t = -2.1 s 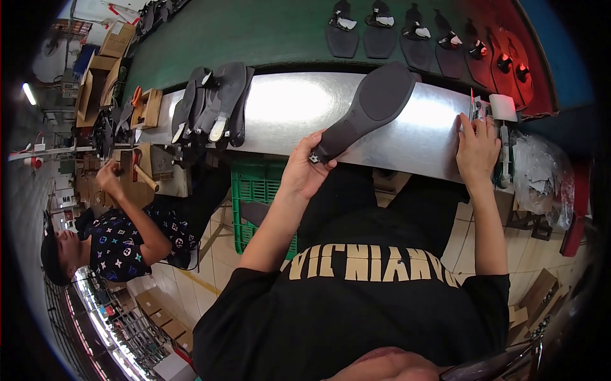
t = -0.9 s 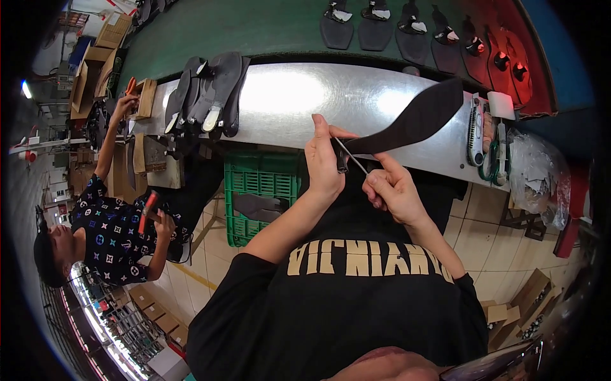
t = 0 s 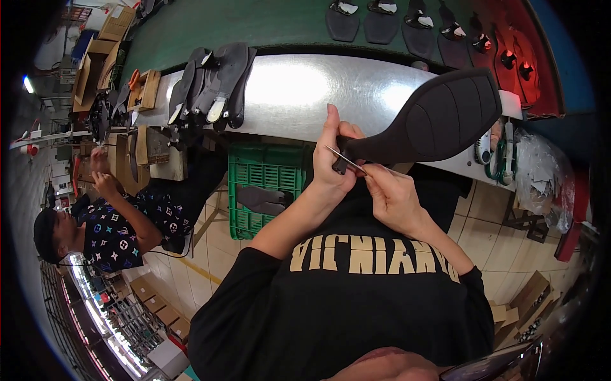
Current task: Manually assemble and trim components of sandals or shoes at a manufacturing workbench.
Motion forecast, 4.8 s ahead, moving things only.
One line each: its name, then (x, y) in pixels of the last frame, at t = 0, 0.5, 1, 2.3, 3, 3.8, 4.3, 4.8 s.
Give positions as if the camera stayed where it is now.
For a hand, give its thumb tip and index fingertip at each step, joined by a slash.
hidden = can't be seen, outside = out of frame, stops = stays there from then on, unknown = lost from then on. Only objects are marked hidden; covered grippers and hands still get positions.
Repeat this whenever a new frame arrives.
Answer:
black heeled sandal sole: (420, 129) (420, 123) (390, 94) (421, 141) (264, 53) hidden hidden hidden
thin metal file with wooden handle: (359, 169) (354, 176) (365, 163) (354, 178) (397, 139) (464, 107) (472, 119) (472, 119)
black heeled sandal sole: (343, 16) (343, 16) (343, 16) (343, 16) (343, 16) (343, 16) (336, 11) (395, 148)
left hand: (319, 110)/(348, 142) (337, 112)/(361, 136) (321, 106)/(339, 141) (331, 108)/(344, 150) (228, 89)/(235, 87) (322, 11)/outside (336, 16)/(327, 9) (376, 134)/(384, 117)
right hand: (367, 180)/(363, 168) (367, 186)/(361, 173) (369, 173)/(367, 164) (365, 187)/(357, 176) (406, 148)/(401, 149) (472, 123)/(473, 104) (484, 121)/(488, 101) (442, 134)/(429, 105)

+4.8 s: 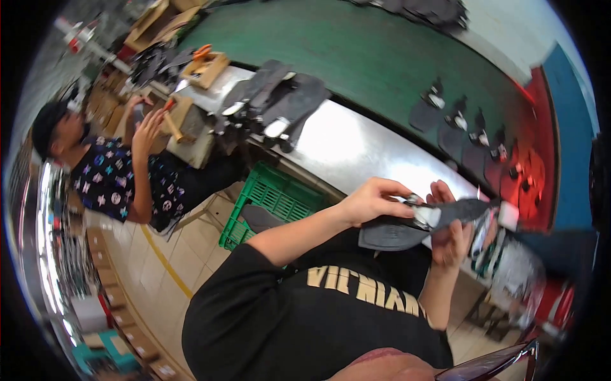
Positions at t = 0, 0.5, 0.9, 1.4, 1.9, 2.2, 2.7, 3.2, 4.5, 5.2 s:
thin metal file with wooden handle: (476, 220) (476, 220) (476, 220) (476, 220) (476, 220) (476, 220) (476, 220) (476, 220) (476, 220) (415, 228)
black heeled sandal sole: (415, 224) (404, 216) (403, 216) (404, 222) (403, 226) (406, 222) (398, 225) (398, 223) (393, 237) (411, 172)
left hand: (407, 209)/(417, 198) (382, 201)/(392, 185) (385, 203)/(395, 186) (384, 212)/(399, 196) (383, 216)/(401, 205) (387, 211)/(407, 196) (386, 214)/(403, 199) (388, 212)/(404, 198) (391, 215)/(393, 219) (374, 177)/(381, 182)
right hand: (455, 224)/(453, 200) (404, 234)/(419, 210) (406, 233)/(419, 206) (409, 234)/(418, 208) (407, 236)/(415, 212) (410, 231)/(414, 215) (400, 239)/(407, 225) (400, 234)/(408, 226) (407, 229)/(406, 227) (423, 232)/(423, 210)

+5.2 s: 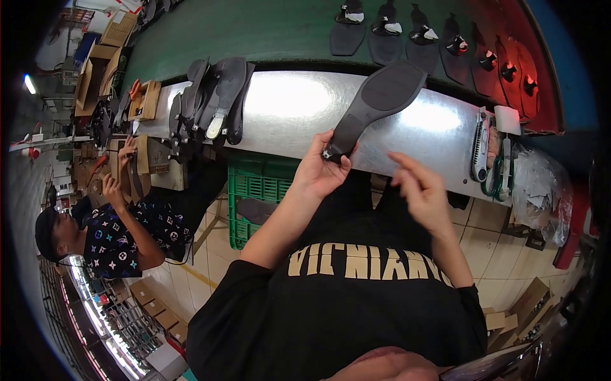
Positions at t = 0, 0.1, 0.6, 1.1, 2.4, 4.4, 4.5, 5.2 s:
thin metal file with wooden handle: (395, 171) (368, 175) (364, 175) (364, 170) (392, 161) (461, 141) stops
black heeled sandal sole: (372, 108) (381, 113) (393, 127) (399, 138) (205, 61) hidden hidden hidden
black heeled sandal sole: (348, 27) (348, 27) (348, 27) (348, 27) (348, 27) (364, 167) (367, 170) (365, 179)
left hand: (329, 130)/(342, 132) (336, 132)/(348, 136) (321, 126)/(346, 136) (298, 127)/(336, 147) (173, 107)/(188, 98) (328, 161)/(332, 139) (328, 164)/(332, 142) (334, 170)/(340, 149)
right hand: (406, 174)/(397, 149) (380, 182)/(372, 152) (371, 181)/(365, 155) (372, 181)/(367, 173) (395, 168)/(391, 171) (386, 187)/(389, 155) (381, 191)/(382, 157) (379, 197)/(374, 166)

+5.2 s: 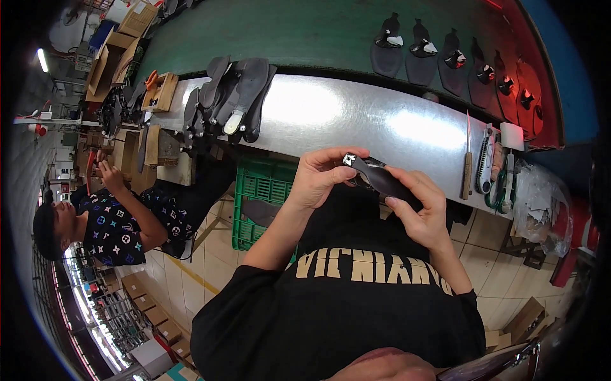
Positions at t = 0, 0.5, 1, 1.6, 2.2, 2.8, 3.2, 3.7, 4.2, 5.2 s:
thin metal file with wooden handle: (469, 155) (469, 155) (469, 155) (469, 155) (469, 155) (469, 155) (469, 155) (469, 155) (455, 154) (382, 187)
black heeled sandal sole: (382, 181) (384, 184) (390, 189) (393, 189) (386, 193) (398, 191) (402, 196) (394, 200) (375, 134) (413, 161)
left hand: (353, 172)/(360, 152) (355, 175)/(363, 156) (355, 183)/(366, 165) (358, 183)/(376, 164) (360, 183)/(374, 163) (357, 167)/(369, 148) (370, 182)/(380, 178) (366, 182)/(371, 180) (336, 148)/(347, 146) (318, 141)/(362, 165)
right hand: (393, 200)/(391, 169) (394, 202)/(392, 171) (395, 204)/(392, 174) (390, 199)/(392, 175) (381, 207)/(383, 195) (382, 205)/(385, 194) (391, 194)/(399, 195) (396, 190)/(396, 183) (456, 164)/(457, 145) (389, 190)/(375, 175)

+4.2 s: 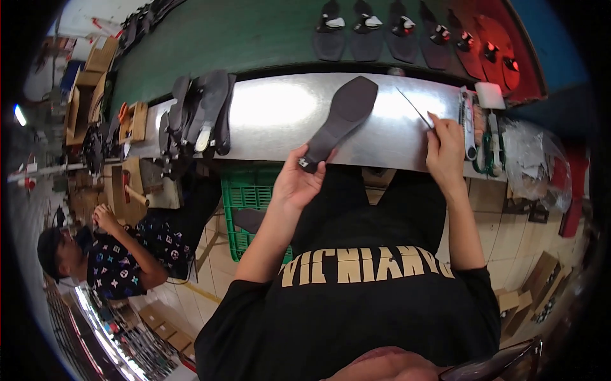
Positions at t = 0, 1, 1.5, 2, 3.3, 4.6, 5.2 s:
thin metal file with wooden handle: (429, 125) (356, 175) (337, 176) (341, 172) (442, 117) (448, 119) (448, 119)
black heeled sandal sole: (339, 122) (382, 142) (381, 131) (338, 98) hidden hidden hidden
black heeled sandal sole: (330, 31) (330, 31) (330, 31) hidden (315, 33) (371, 169) (372, 172)
left hand: (304, 145)/(315, 140) (280, 143)/(330, 157) (274, 140)/(318, 157) (297, 121)/(317, 146) (315, 28)/(297, 16) (338, 165)/(340, 141) (340, 170)/(343, 146)
right hand: (432, 135)/(429, 115) (363, 177)/(347, 164) (348, 185)/(346, 180) (348, 179)/(350, 176) (445, 130)/(447, 109) (381, 187)/(382, 152) (382, 190)/(380, 158)

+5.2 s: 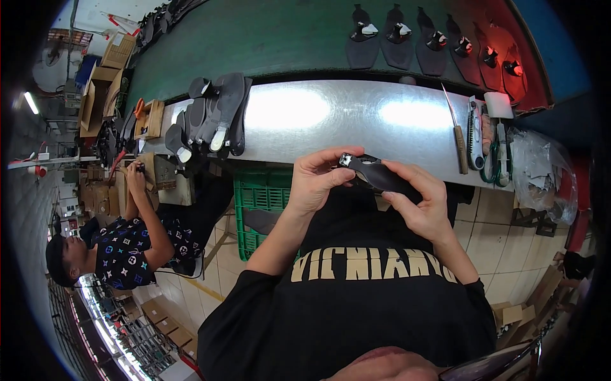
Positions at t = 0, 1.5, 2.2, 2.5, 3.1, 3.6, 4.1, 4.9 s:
thin metal file with wooden handle: (456, 128) (456, 128) (456, 128) (456, 128) (456, 128) (455, 124) (370, 176) (378, 166)
black heeled sandal sole: (380, 176) (383, 181) (382, 180) (379, 179) (376, 187) (355, 124) (375, 120) (387, 124)
left hand: (350, 173)/(354, 150) (358, 177)/(370, 152) (349, 160)/(364, 143) (357, 165)/(371, 160) (365, 179)/(370, 178) (304, 148)/(313, 142) (336, 140)/(348, 144) (351, 142)/(360, 147)
right hand: (390, 194)/(388, 163) (381, 195)/(382, 184) (378, 194)/(381, 180) (384, 184)/(392, 178) (383, 186)/(387, 181) (452, 129)/(455, 113) (378, 185)/(374, 154) (379, 174)/(376, 152)

